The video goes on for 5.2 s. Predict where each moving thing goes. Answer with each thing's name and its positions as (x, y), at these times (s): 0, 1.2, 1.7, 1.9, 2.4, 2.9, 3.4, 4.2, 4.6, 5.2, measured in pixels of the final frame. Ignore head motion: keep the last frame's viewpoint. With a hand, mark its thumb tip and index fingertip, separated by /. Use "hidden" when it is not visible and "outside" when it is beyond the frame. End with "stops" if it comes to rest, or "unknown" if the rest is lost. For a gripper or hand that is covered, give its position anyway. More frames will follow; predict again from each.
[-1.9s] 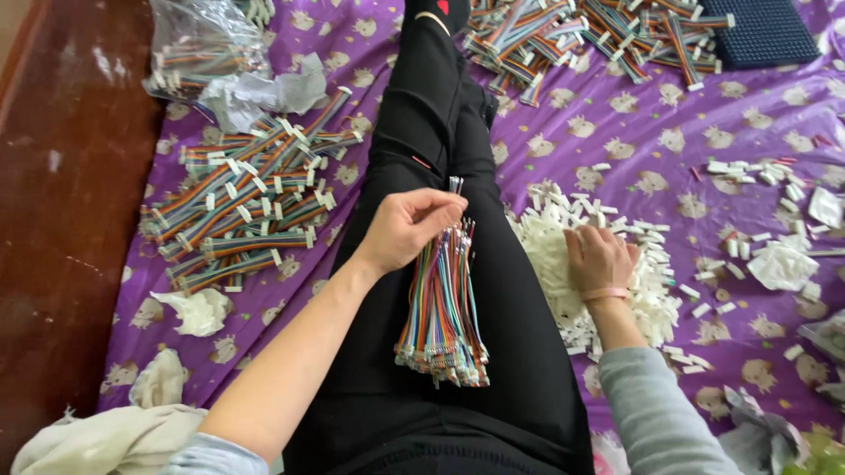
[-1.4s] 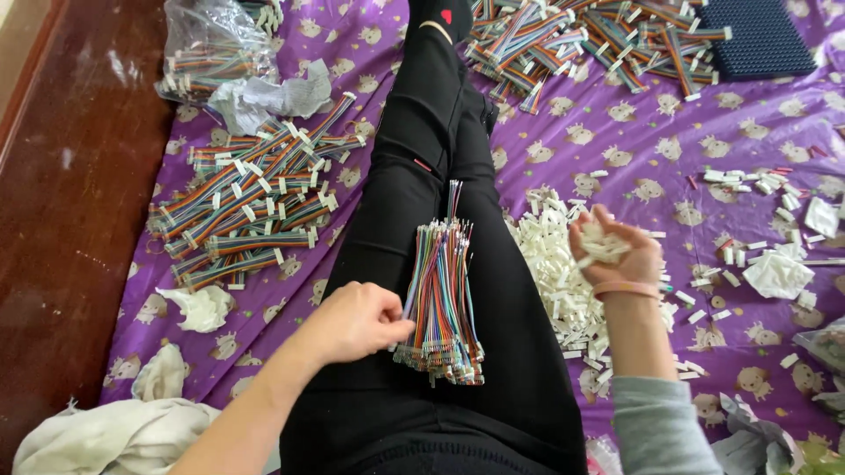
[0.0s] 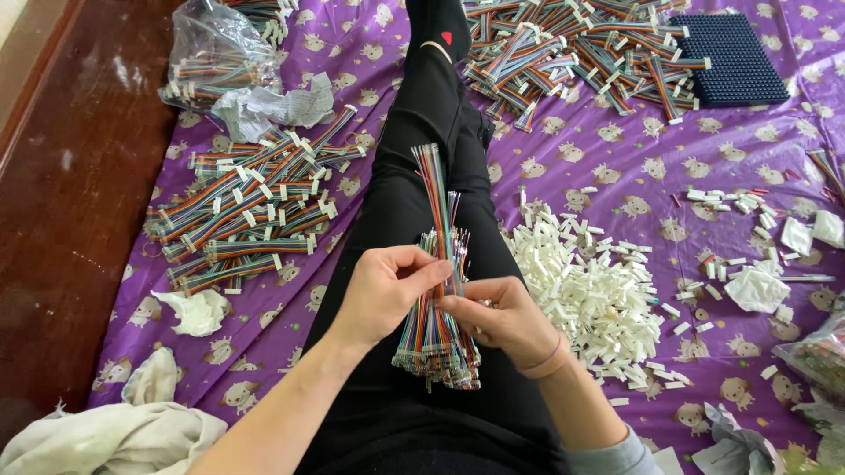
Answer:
handful of white plastic connectors: hidden hidden hidden (477, 296) (482, 302) (480, 303) (465, 308) (467, 311) (476, 309) (476, 314)
rainbow ribbon cable: (438, 218) (415, 327) (408, 330) (408, 336) (407, 333) (405, 334) (401, 346) (388, 337) (385, 330) (380, 321)
left hand: (451, 267)/(448, 283) (457, 287)/(457, 286) (454, 300)/(454, 296) (450, 296)/(450, 293) (455, 296)/(452, 294) (454, 297)/(451, 296) (444, 305)/(445, 303) (446, 301)/(448, 303) (433, 296)/(437, 301) (434, 295)/(437, 296)
right hand: (448, 302)/(444, 305) (459, 255)/(450, 266) (444, 257)/(429, 272) (446, 255)/(441, 283) (455, 258)/(450, 284) (448, 257)/(454, 290) (439, 261)/(440, 299) (441, 259)/(435, 288) (465, 283)/(442, 272) (448, 286)/(439, 276)

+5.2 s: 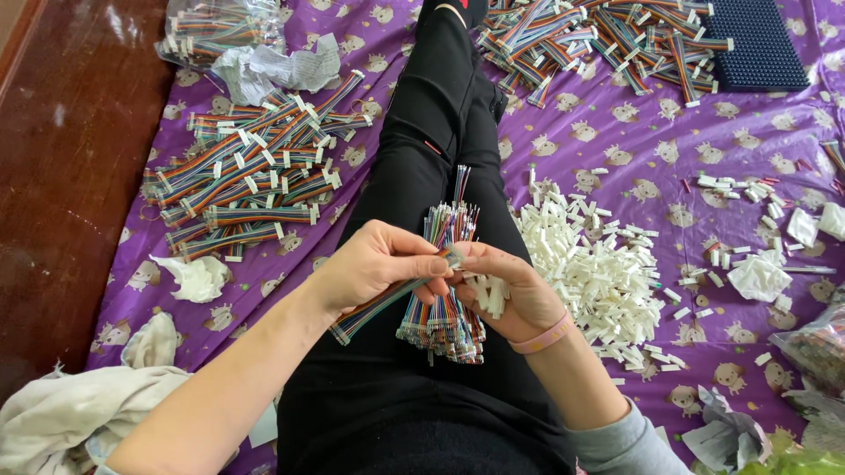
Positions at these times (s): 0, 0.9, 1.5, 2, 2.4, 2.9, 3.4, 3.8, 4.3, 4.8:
handful of white plastic connectors: (490, 292) (507, 291) (512, 289) (506, 290) (497, 270) (497, 277) (497, 274) (498, 272) (501, 291) (507, 290)
rainbow ribbon cable: (393, 294) (381, 294) (383, 285) (377, 287) (378, 291) (378, 290) (378, 287) stops
white plastic connector: (454, 256) (461, 270) (464, 272) (459, 271) (458, 271) (458, 275) (459, 275) stops
left hand: (451, 270)/(453, 271) (446, 295)/(446, 294) (446, 289)/(445, 290) (440, 290)/(440, 290) (439, 289)/(438, 292) (442, 290)/(441, 292) (440, 288)/(443, 289) (442, 283)/(438, 292) (441, 290)/(443, 291) (444, 284)/(444, 289)
right hand: (462, 262)/(453, 251) (466, 273)/(461, 269) (473, 276)/(463, 267) (465, 273)/(457, 266) (460, 275)/(461, 269) (460, 278)/(461, 269) (462, 280)/(463, 272) (464, 275)/(465, 267) stops

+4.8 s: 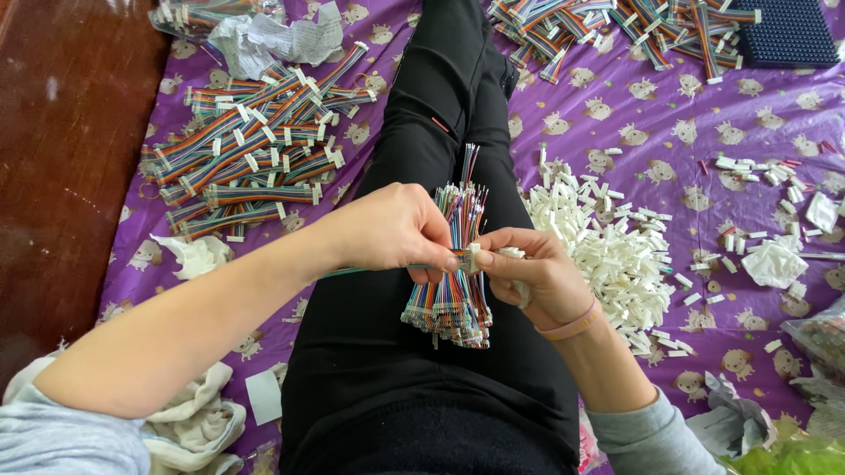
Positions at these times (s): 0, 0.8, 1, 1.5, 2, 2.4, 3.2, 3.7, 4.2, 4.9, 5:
handful of white plastic connectors: (516, 273) (509, 258) (513, 268) (509, 258) (506, 255) (510, 253) (517, 274) (511, 264) (512, 251) (512, 268) (513, 268)
rainbow ribbon cable: (389, 268) (389, 260) (391, 262) (389, 261) (388, 263) (393, 259) (400, 263) (399, 255) (402, 250) (402, 227) (401, 227)
white plastic connector: (473, 255) (468, 254) (471, 251) (468, 254) (468, 249) (472, 249) (475, 252) (473, 244) (478, 243) (483, 230) (482, 231)
left hand: (451, 266)/(452, 271) (449, 266)/(451, 266) (449, 261)/(449, 268) (448, 263)/(451, 262) (453, 265)/(454, 266) (456, 265)/(459, 267) (450, 248)/(446, 259) (456, 248)/(452, 267) (462, 252)/(456, 269) (460, 244)/(450, 230) (463, 242)/(448, 238)
right hand: (477, 259)/(476, 253) (472, 258)/(472, 250) (473, 252)/(472, 248) (469, 257)/(473, 249) (466, 254)/(471, 247) (470, 253)/(471, 247) (478, 254)/(475, 251) (473, 247)/(472, 241) (476, 245)/(475, 239) (482, 232)/(476, 230) (480, 233)/(474, 230)

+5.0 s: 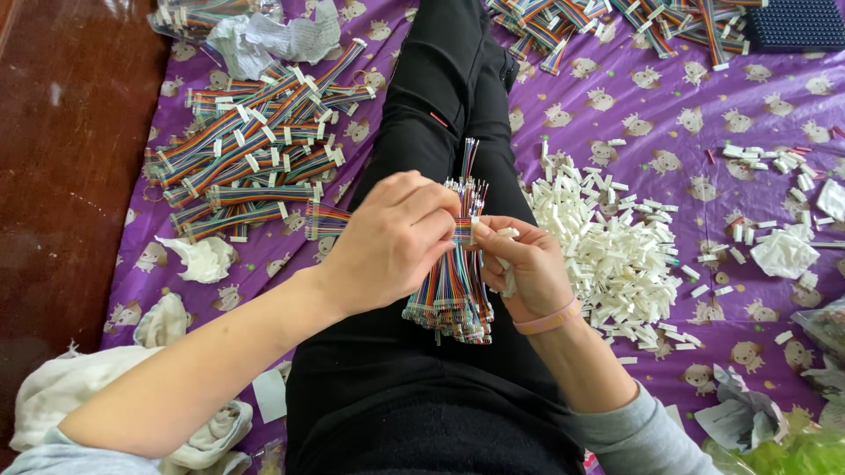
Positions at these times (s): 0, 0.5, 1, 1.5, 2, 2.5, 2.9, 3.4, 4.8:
handful of white plastic connectors: (508, 264) (525, 249) (507, 302) (508, 297) (504, 319) (494, 279) (489, 300) (515, 262) (501, 272)
rainbow ribbon cable: (392, 226) (340, 140) (353, 148) stops
rainbow ribbon cable: hidden hidden (460, 257) (459, 257) (460, 235) (464, 186) (439, 233) (430, 291) (407, 295)
white plastic connector: (475, 227) (418, 169) (357, 108) stops
left hand: (457, 239)/(441, 235) (429, 228)/(420, 202) (471, 290)/(466, 284) (451, 273)/(466, 254) (446, 245)/(453, 243) (471, 257)/(483, 271) (435, 165)/(451, 168) (481, 257)/(480, 260) (459, 273)/(465, 274)
right hand: (475, 229)/(469, 226) (521, 196)/(495, 209) (479, 258)/(473, 290) (476, 254)/(475, 287) (465, 279)/(475, 313) (453, 281)/(454, 286) (451, 311)/(449, 312) (483, 219)/(473, 221) (488, 248)/(453, 217)

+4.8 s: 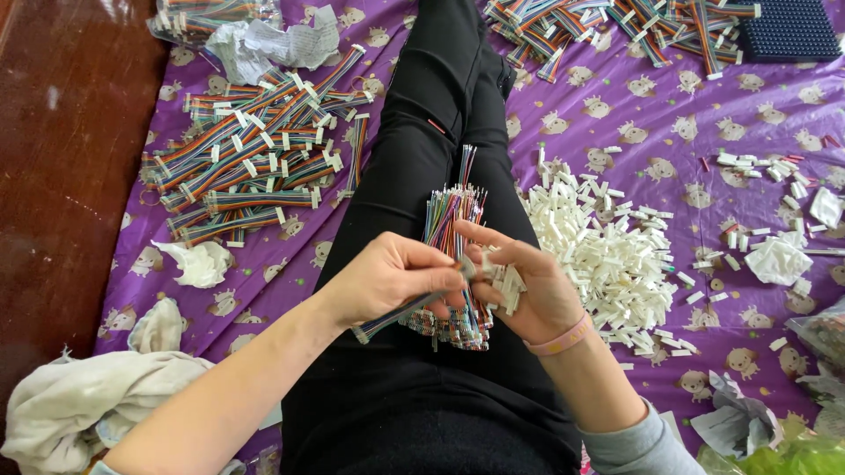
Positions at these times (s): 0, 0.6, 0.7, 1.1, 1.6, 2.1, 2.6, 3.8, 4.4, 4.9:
handful of white plastic connectors: (503, 281) (492, 285) (499, 283) (485, 300) (505, 308) (497, 309) (513, 304) (512, 301) (503, 280) (500, 276)
rainbow ribbon cable: (411, 303) (413, 302) (413, 302) (410, 300) (407, 300) (404, 298) (384, 289) (384, 283) (382, 290) (382, 291)
white plastic connector: hidden hidden hidden (452, 256) (468, 276) (460, 265) (466, 270) (462, 275) stops
left hand: (462, 281)/(468, 283) (466, 287)/(470, 287) (464, 286)/(468, 287) (461, 284)/(464, 283) (463, 305)/(466, 303) (460, 295)/(462, 295) (450, 294)/(449, 295) (444, 296)/(442, 295) stops
right hand: (491, 257)/(455, 226) (464, 254)/(452, 241) (468, 258)/(460, 238) (460, 255)/(452, 252) (466, 275)/(454, 265) (464, 275)/(453, 256) (473, 277)/(463, 265) (468, 279)/(463, 268) stops

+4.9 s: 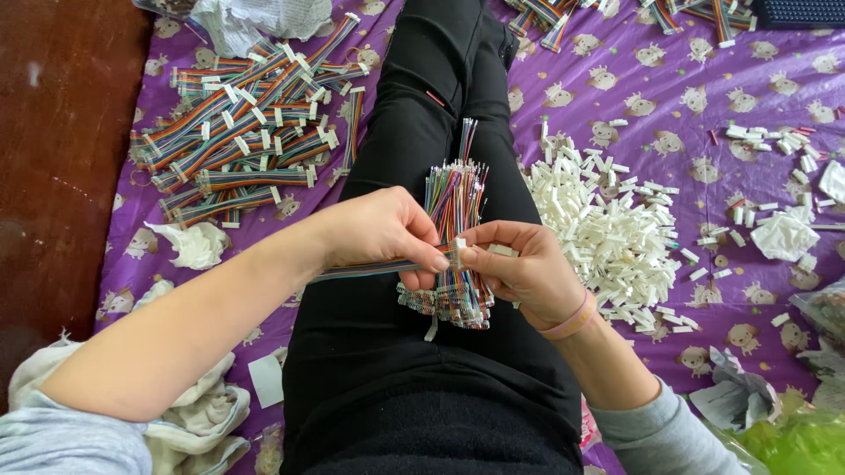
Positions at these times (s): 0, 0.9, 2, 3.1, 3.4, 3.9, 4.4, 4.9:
handful of white plastic connectors: (502, 252) (498, 252) (502, 256) (505, 243) (506, 239) (519, 263) (510, 268) (524, 245)
rainbow ribbon cable: (380, 268) (381, 267) (381, 272) (393, 238) (395, 231) (404, 212) (396, 227) (288, 136)
white plastic connector: (459, 251) (457, 252) (462, 254) (471, 237) (473, 228) (483, 220) (473, 225) hidden
left hand: (441, 272)/(440, 272) (442, 270)/(440, 268) (440, 260)/(442, 271) (456, 242)/(452, 261) (455, 234)/(447, 246) (463, 234)/(445, 233) (470, 238)/(449, 238) (443, 248)/(408, 247)
right hand: (462, 254)/(463, 248) (459, 253)/(462, 246) (461, 257)/(463, 251) (469, 242)/(471, 237) (473, 231)/(474, 227) (483, 223)/(480, 222) (473, 230)/(473, 226) (500, 195)/(486, 199)

